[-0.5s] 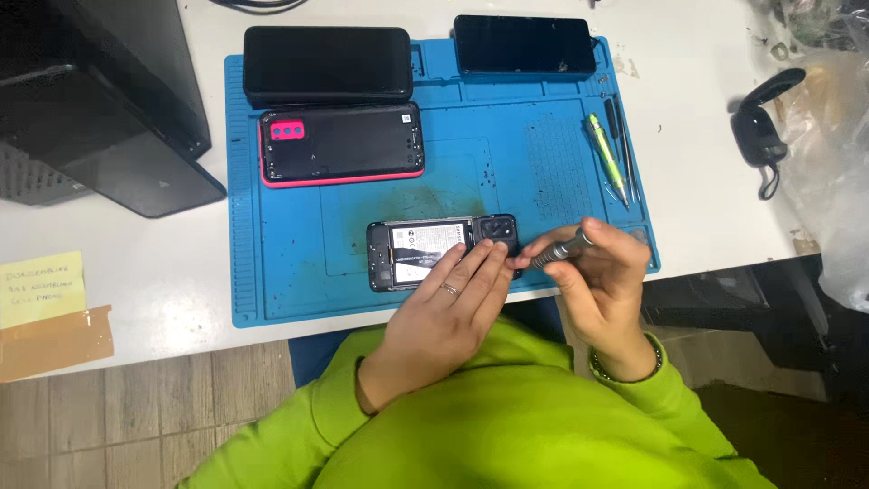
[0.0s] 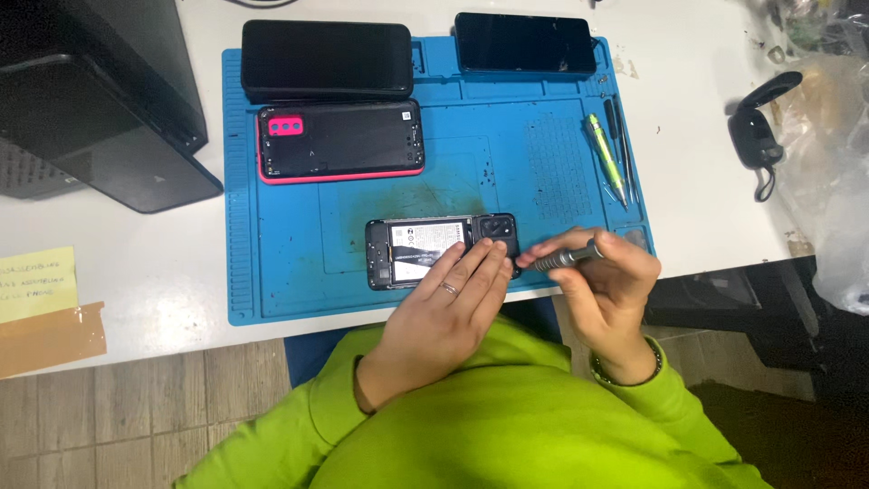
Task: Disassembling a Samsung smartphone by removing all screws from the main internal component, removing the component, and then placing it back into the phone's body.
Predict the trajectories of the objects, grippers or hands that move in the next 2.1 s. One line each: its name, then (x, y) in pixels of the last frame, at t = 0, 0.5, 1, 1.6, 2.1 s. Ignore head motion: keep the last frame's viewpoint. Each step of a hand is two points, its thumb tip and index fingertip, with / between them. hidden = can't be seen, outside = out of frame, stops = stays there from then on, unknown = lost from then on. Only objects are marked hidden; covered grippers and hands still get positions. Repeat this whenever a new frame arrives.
gray precision screwdriver: (563, 258) (569, 249) (552, 257) (554, 254) (544, 260)
right hand: (556, 272)/(603, 233) (539, 264)/(604, 221) (539, 269)/(572, 229) (530, 269)/(592, 224) (520, 271)/(566, 237)

